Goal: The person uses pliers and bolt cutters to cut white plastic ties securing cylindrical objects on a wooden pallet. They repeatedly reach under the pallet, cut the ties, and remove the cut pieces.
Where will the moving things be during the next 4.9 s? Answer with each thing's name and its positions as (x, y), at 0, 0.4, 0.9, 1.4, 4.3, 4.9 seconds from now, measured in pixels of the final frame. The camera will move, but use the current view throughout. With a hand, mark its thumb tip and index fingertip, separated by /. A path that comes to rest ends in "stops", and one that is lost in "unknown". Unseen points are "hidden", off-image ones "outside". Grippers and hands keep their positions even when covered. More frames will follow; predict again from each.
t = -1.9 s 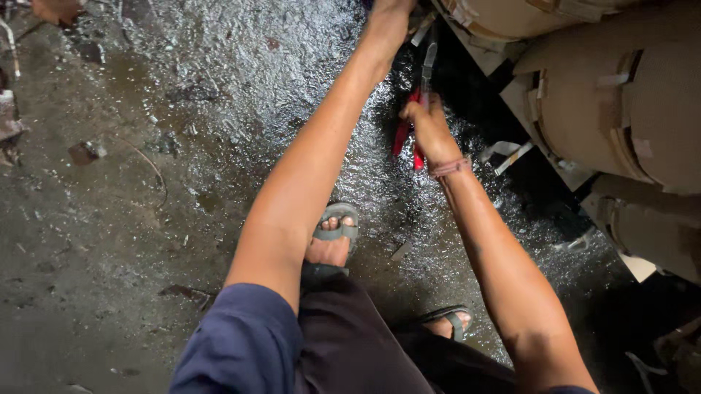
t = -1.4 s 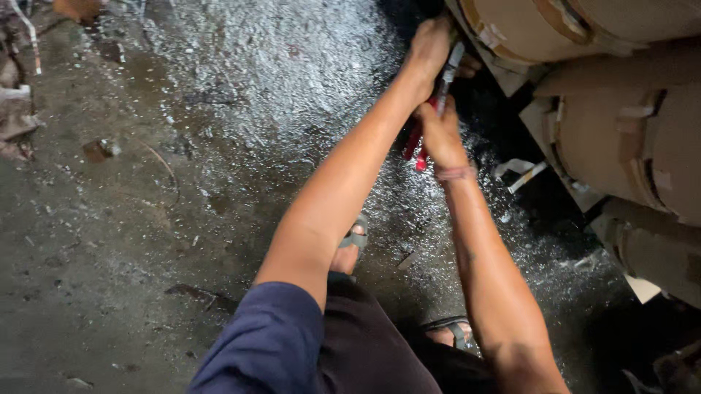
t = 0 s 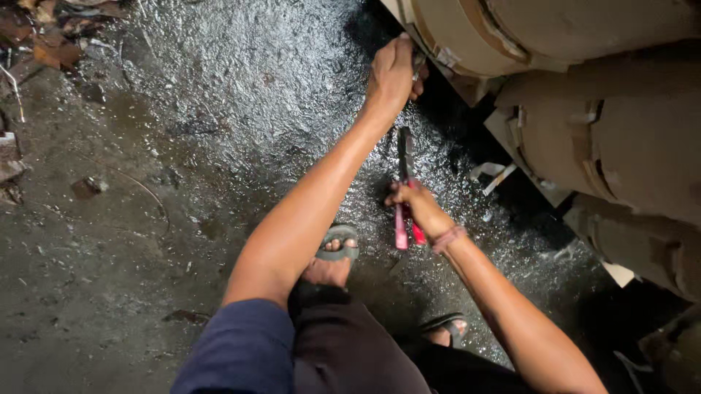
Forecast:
red-handled cutters: (406, 186) (425, 134) (426, 137) (388, 120) (474, 300) (459, 308)
white tie strip: (494, 176) (494, 176) (494, 176) (494, 176) (494, 176) (484, 166)
left hand: (400, 32)/(414, 53) (401, 37)/(414, 42) (405, 26)/(430, 47) (410, 35)/(423, 67) unknown
right hand: (396, 189)/(393, 185) (416, 143)/(410, 140) (402, 140)/(407, 148) (355, 115)/(367, 105) (472, 319)/(477, 311) (453, 321)/(450, 308)

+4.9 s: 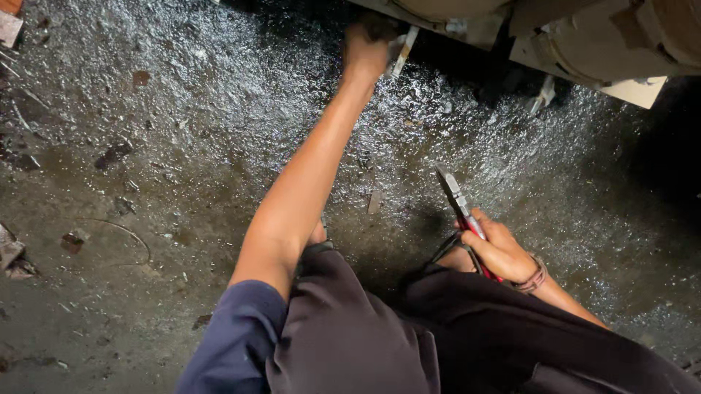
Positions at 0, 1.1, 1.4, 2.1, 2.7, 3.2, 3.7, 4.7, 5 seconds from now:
red-handled cutters: (466, 219) (590, 118) (583, 123) stops
left hand: (392, 24)/(397, 18) (412, 78)/(424, 85) (401, 96)/(405, 98) (401, 42)/(408, 47) (394, 44)/(401, 29) (399, 48)/(403, 34) (403, 48)/(403, 40) (394, 48)/(404, 37) (407, 50)/(415, 37)
right hand: (464, 235)/(459, 224) (513, 116)/(542, 115) (416, 60)/(407, 80) (424, 47)/(419, 42) (416, 49)/(404, 44) (408, 57)/(416, 50) (412, 47)/(418, 43) (424, 46)/(418, 40) (425, 30)/(412, 26)

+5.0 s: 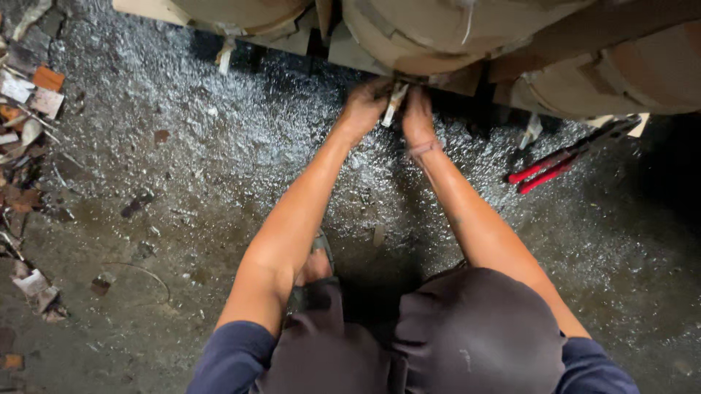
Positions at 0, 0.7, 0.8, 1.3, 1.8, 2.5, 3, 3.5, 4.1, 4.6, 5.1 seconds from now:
white tie strip: (394, 102) (393, 103) (392, 103) (389, 103) (390, 100) (384, 95) (381, 76) (382, 99) (394, 104) stops
white tie strip: (531, 131) (531, 131) (531, 131) (531, 131) (531, 131) (531, 131) (531, 131) (531, 131) (531, 131) (508, 133) (498, 123)
left hand: (400, 90)/(407, 77) (393, 82)/(394, 82) (387, 82)/(388, 79) (388, 82)/(394, 89) (381, 69)/(388, 67) (367, 68)/(376, 68) (365, 53)/(375, 62) (375, 85)/(363, 75) (404, 109)/(401, 100) (498, 131)/(491, 141) (464, 118)/(451, 128)
right hand: (415, 71)/(404, 67) (406, 91)/(400, 96) (405, 92)/(393, 101) (392, 101)/(375, 113) (404, 76)/(398, 78) (398, 188)/(398, 192) (400, 203)/(403, 204) (370, 204)/(376, 205) (505, 152)/(519, 148) (512, 143)/(518, 141) (490, 144)/(485, 145)

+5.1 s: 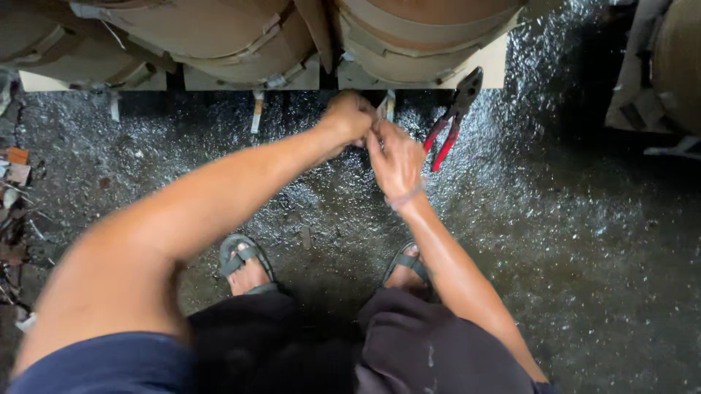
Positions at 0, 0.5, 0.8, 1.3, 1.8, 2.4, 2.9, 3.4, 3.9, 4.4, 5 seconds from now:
white tie strip: (384, 108) (398, 103) (396, 105) (398, 108) (393, 106) (397, 106) (396, 101) (396, 105) (399, 113) stops
left hand: (380, 112)/(375, 125) (385, 109)/(383, 105) (391, 103)/(394, 96) (398, 107)/(409, 101) (396, 103)/(399, 95) (400, 110)/(397, 98) (394, 109)/(394, 103) (394, 107)/(393, 114) (398, 118)/(393, 131) (407, 130)/(417, 112) (398, 104)/(405, 105)
right hand: (375, 129)/(378, 132) (412, 111)/(413, 113) (398, 115)/(401, 110) (407, 118)/(412, 111) (410, 106)/(416, 99) (410, 106)/(411, 108) (407, 92)/(414, 93) (405, 92)/(412, 90) (414, 102)/(413, 120) (412, 116)/(415, 112) (410, 106)/(414, 99)

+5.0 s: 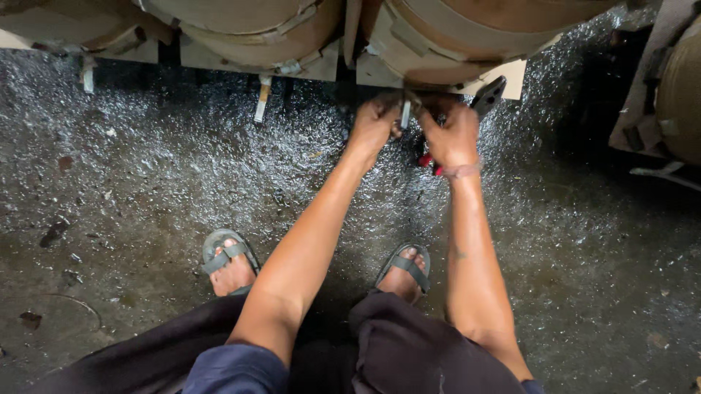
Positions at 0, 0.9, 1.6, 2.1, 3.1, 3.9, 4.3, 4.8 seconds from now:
white tie strip: (407, 108) (402, 105) (418, 98) (410, 103) (426, 96) (414, 104) (404, 116) (401, 104)
left hand: (401, 101)/(407, 103) (401, 103)/(396, 106) (411, 103)/(404, 102) (376, 123)/(380, 130) (398, 95)/(403, 101) (405, 121)/(412, 109) (411, 125)/(423, 120) (384, 96)/(388, 97)
right hand: (417, 105)/(421, 99) (410, 111)/(413, 105) (433, 92)/(425, 116) (459, 80)/(447, 99) (456, 101)/(439, 111) (461, 119)/(457, 126) (424, 136)/(433, 139) (417, 83)/(415, 77)

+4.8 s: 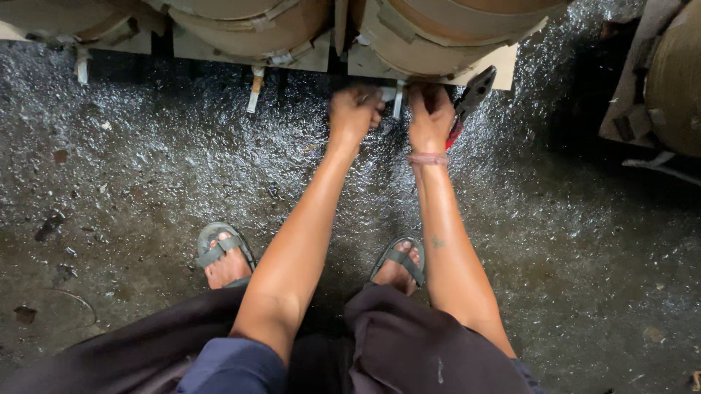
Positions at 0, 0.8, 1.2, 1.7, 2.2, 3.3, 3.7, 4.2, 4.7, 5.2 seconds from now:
left hand: (379, 91)/(383, 91) (385, 97)/(389, 90) (380, 94)/(381, 87) (394, 90)/(395, 91) (385, 90)/(370, 78) (384, 74)/(386, 81) (381, 81)/(386, 97) (414, 99)/(408, 95) (396, 89)/(393, 91) (341, 112)/(333, 108)
right hand: (411, 76)/(409, 71) (398, 99)/(407, 94) (411, 85)/(411, 69) (390, 124)/(399, 102) (408, 87)/(410, 83) (403, 79)/(384, 100) (395, 85)/(380, 107) (399, 89)/(404, 75) (409, 80)/(406, 74) (413, 99)/(404, 103)

